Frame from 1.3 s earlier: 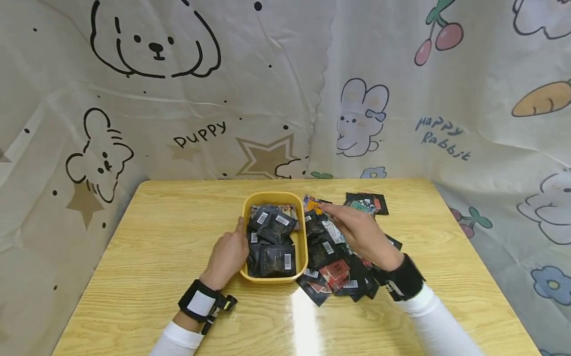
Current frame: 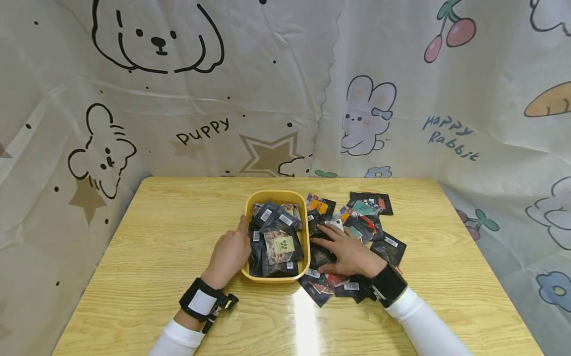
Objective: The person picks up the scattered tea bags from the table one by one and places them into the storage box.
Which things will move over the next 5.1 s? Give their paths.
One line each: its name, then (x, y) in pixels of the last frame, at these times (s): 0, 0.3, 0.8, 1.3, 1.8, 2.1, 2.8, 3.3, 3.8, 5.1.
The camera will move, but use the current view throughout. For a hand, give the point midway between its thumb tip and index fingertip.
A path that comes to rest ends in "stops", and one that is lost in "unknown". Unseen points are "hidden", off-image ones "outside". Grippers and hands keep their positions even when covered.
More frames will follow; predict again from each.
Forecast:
black tea bag with barcode: (320, 254) (320, 246) (303, 225) (266, 255) stops
white patterned tea bag: (335, 225) (335, 225) (335, 225) (335, 225) (335, 225) (332, 234) (341, 221) (286, 223) (292, 233) (292, 233)
black tea bag with barcode: (314, 221) (314, 221) (314, 221) (314, 221) (314, 221) (314, 221) (314, 221) (316, 221) (317, 221) (315, 196)
right hand: (309, 250) (315, 242) (303, 223) (279, 248) (318, 235) (319, 236) (329, 223) (280, 219) (302, 215) (321, 194)

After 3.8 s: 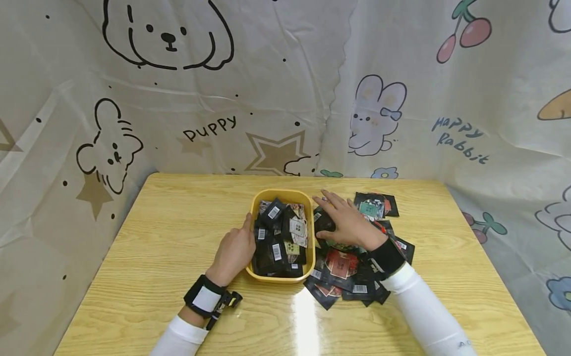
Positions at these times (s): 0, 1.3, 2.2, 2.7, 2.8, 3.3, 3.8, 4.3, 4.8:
black tea bag with barcode: (323, 222) (321, 196) (273, 257) stops
tea bag with orange label: (334, 213) (334, 213) (334, 213) (327, 219) (330, 210) (287, 209) (287, 215) stops
tea bag with red label: (340, 266) (340, 266) (340, 266) (340, 266) (340, 266) (340, 266) (340, 266) (341, 268) (348, 233)
right hand: (307, 214) (327, 194) (315, 214) (321, 213) (319, 207) (282, 208) (311, 227) (329, 268) (336, 229)

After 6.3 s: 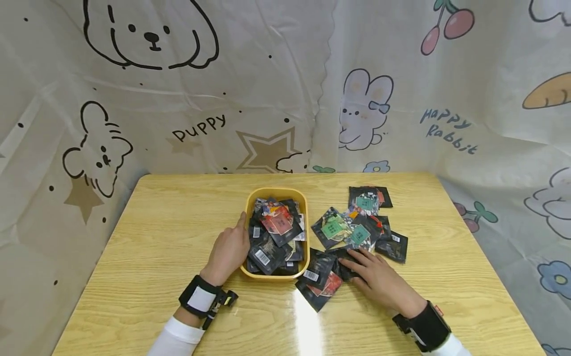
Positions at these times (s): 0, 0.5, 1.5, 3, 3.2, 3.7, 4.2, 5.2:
black tea bag with barcode: (350, 269) (352, 231) (269, 252) stops
tea bag with light green label: (332, 228) (332, 228) (332, 228) (328, 206) (300, 215) (286, 255) stops
tea bag with teal label: (361, 234) (361, 234) (361, 234) (361, 234) (361, 234) (361, 234) (360, 234) (306, 220)
right hand: (338, 265) (347, 231) (291, 238) (322, 208) (303, 215) (295, 226) (351, 225) (304, 203)

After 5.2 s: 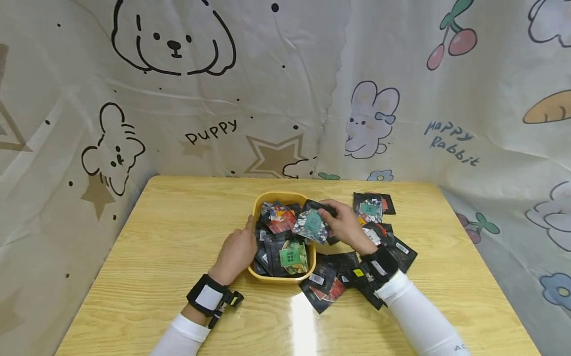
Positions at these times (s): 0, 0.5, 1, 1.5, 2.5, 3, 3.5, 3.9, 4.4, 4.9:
tea bag with teal label: (312, 223) (278, 222) stops
white patterned tea bag: (372, 235) (372, 235) (365, 239) (361, 239) (289, 267) (279, 319) stops
black tea bag with barcode: (402, 254) (402, 254) (402, 254) (402, 254) (402, 254) (402, 254) (393, 250) (397, 247) (343, 214) (294, 233)
right hand: (310, 206) (294, 204) (353, 221) (355, 230) (289, 226) (331, 225) (380, 248) (386, 241) (337, 215) (285, 246)

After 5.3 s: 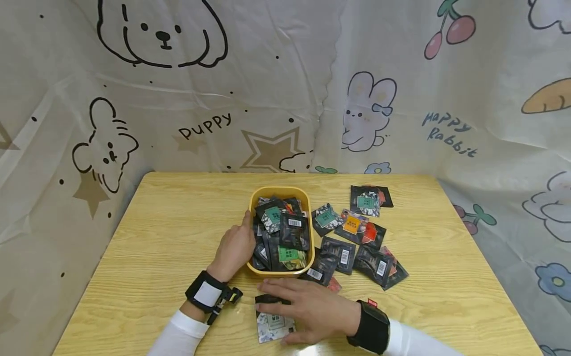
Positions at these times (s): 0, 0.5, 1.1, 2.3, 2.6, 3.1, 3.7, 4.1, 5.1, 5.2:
white patterned tea bag: (274, 320) (269, 318) (282, 257) (293, 248) stops
tea bag with orange label: (352, 225) (352, 225) (352, 225) (348, 223) (352, 218) (311, 197) (291, 208) stops
tea bag with teal label: (326, 219) (326, 219) (326, 219) (326, 219) (326, 219) (326, 219) (326, 219) (326, 219) (328, 210) (332, 207)
right hand: (265, 319) (263, 320) (275, 253) (336, 225) (341, 222) (314, 202) (307, 205) (327, 218) (311, 210) (313, 205)

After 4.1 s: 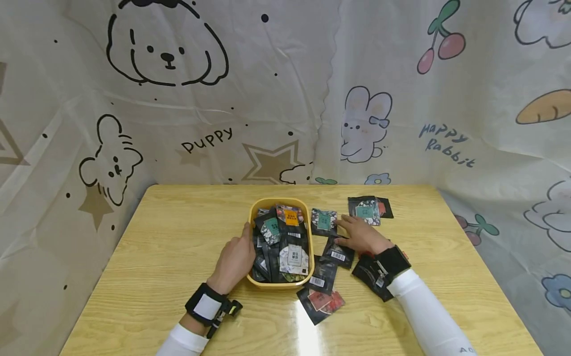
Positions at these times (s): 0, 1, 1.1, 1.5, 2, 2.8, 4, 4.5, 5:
tea bag with teal label: (325, 222) (326, 219) (331, 216) (308, 216) (302, 262) stops
black tea bag with barcode: (369, 274) (369, 274) (369, 274) (369, 274) (369, 274) (369, 274) (367, 248) (297, 232) (289, 245)
tea bag with red label: (379, 246) (379, 246) (379, 246) (379, 246) (373, 247) (363, 249) (355, 255) stops
right hand: (327, 228) (311, 220) (314, 215) (293, 219) (320, 232) (350, 243) (355, 225) (289, 210) (307, 205)

